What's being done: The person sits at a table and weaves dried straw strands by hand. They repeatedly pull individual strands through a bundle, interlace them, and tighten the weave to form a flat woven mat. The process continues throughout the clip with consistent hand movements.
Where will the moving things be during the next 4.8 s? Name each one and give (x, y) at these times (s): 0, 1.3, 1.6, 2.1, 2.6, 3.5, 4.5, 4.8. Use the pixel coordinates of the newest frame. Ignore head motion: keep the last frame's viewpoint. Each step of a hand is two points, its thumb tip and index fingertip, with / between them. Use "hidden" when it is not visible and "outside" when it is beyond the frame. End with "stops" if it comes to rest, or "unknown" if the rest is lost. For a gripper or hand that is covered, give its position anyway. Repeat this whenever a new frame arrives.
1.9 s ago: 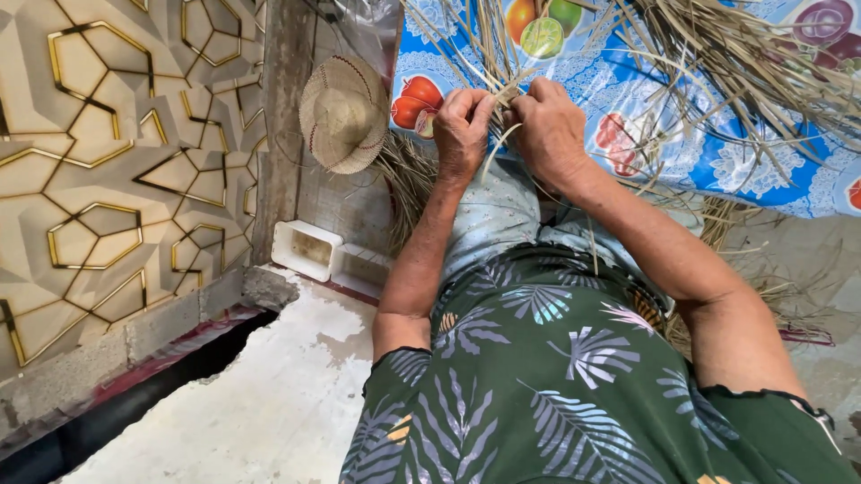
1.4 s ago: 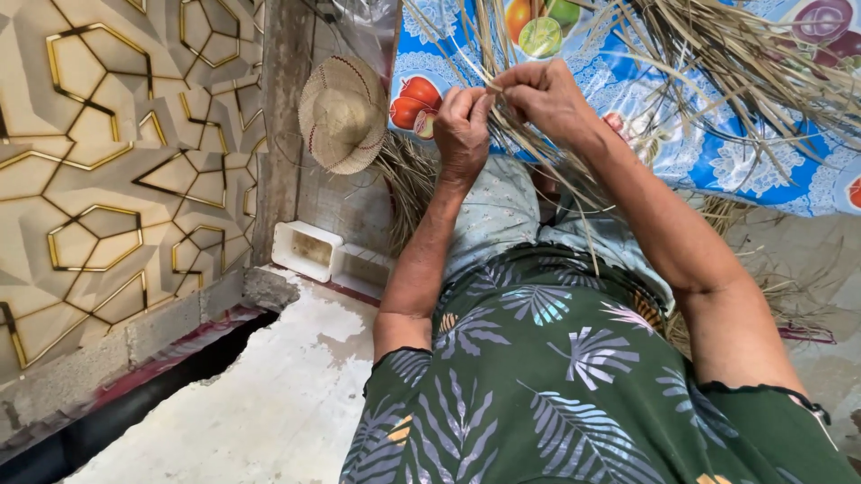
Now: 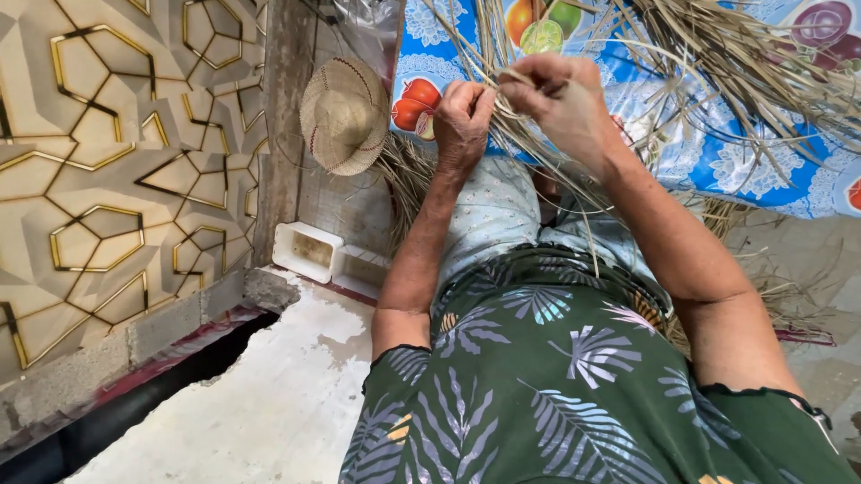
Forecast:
partly woven straw piece: (495, 91) (503, 91) (503, 92) (497, 87) (497, 81) (508, 89) (503, 71) (506, 68)
left hand: (490, 91)/(486, 102) (494, 90)/(491, 95) (492, 91)/(491, 93) (497, 93)/(488, 105) (498, 88)/(496, 99) (503, 89)/(500, 95) (507, 86)/(499, 104) (506, 79)/(500, 97)
right hand: (502, 88)/(503, 88) (512, 101)/(519, 105) (512, 116)/(507, 124) (506, 90)/(497, 102) (500, 87)/(509, 90) (514, 104)/(515, 113) (521, 68)/(523, 76) (512, 86)/(530, 80)

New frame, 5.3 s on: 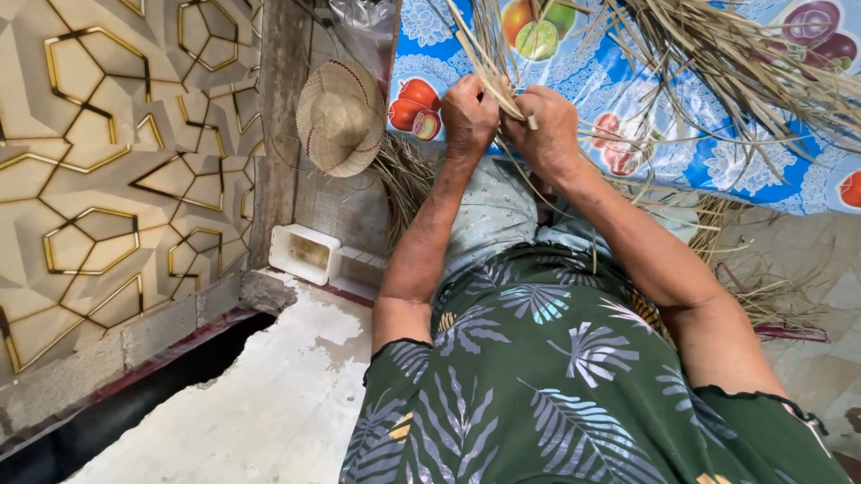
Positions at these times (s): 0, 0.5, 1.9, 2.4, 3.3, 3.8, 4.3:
partly woven straw piece: (500, 94) (502, 92) (522, 104) (521, 101) (507, 109) (512, 103) (522, 105)
left hand: (501, 79)/(490, 96) (503, 91)/(499, 97) (524, 92)/(527, 91) (517, 86)/(516, 94) (496, 121)/(496, 114) (497, 111)/(495, 112) (498, 108)/(485, 103)
right hand: (510, 114)/(521, 122) (516, 95)/(532, 117) (660, 229)/(650, 213) (526, 130)/(531, 122) (520, 121)/(519, 112) (517, 122)/(517, 109) (528, 137)/(541, 119)

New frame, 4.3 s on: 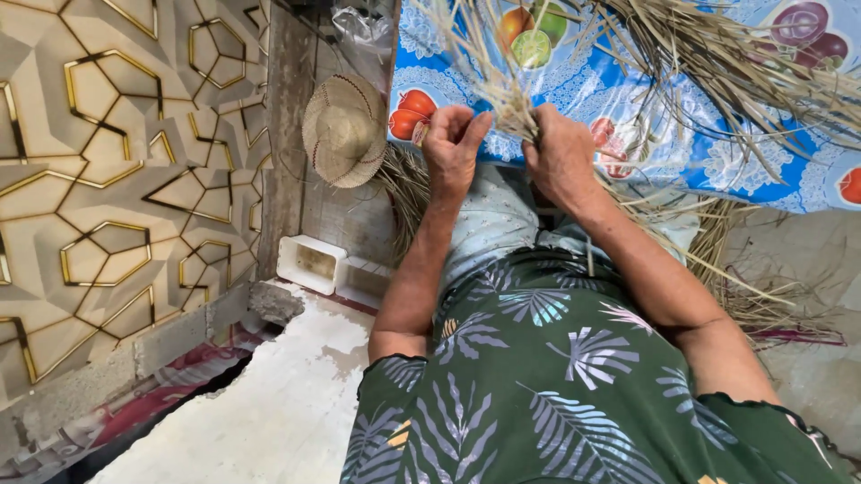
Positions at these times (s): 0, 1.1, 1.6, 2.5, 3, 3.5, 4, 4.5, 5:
partly woven straw piece: (514, 113) (511, 91) (513, 109) stops
long bundle of loose straw: (702, 54) (702, 54) (702, 54) (702, 54) (702, 54) (702, 54) (702, 54) (702, 54) outside
single straw strand: hidden hidden hidden hidden outside (797, 103) (586, 122) (232, 87) (278, 202)
left hand: (491, 117)/(479, 112) (530, 95)/(498, 100) (495, 95)/(475, 97) (589, 37)/outside (579, 49)/outside (650, 46)/(657, 17) (586, 121)/(576, 125) (352, 195)/(346, 208) (71, 318)/(80, 318)
right hand: (524, 144)/(535, 126) (530, 137)/(537, 116) (654, 155)/(645, 153) (727, 66)/(747, 69) outside unknown

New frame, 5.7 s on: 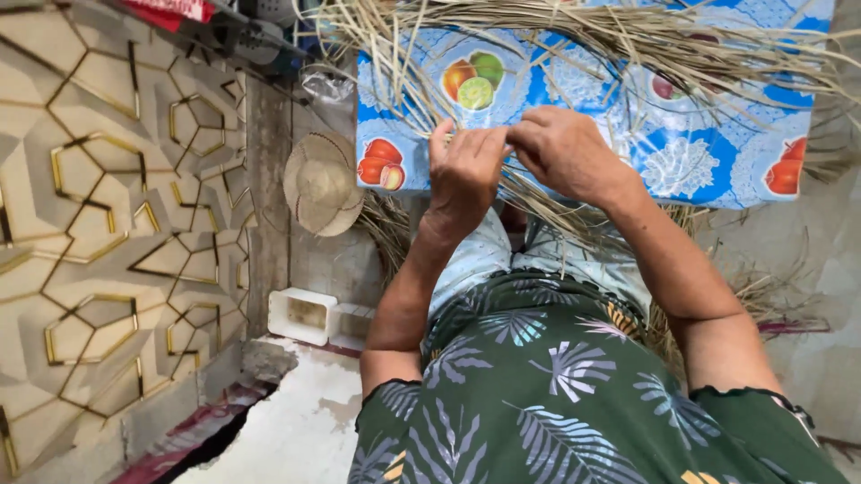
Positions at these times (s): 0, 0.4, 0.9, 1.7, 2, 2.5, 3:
single straw strand: hidden hidden hidden (490, 184) (487, 187) (484, 202) (506, 184)
left hand: (511, 145)/(506, 127) (485, 171)/(479, 182) (426, 199)/(422, 199) (470, 187)/(480, 179) (484, 189)/(486, 180) (474, 201)/(477, 200) (386, 188)/(393, 191)
right hand: (512, 144)/(523, 146) (518, 116)/(519, 122) (531, 111)/(531, 124) (500, 146)/(518, 183) (498, 189)/(500, 193) (496, 215)/(497, 220) (607, 184)/(601, 197)

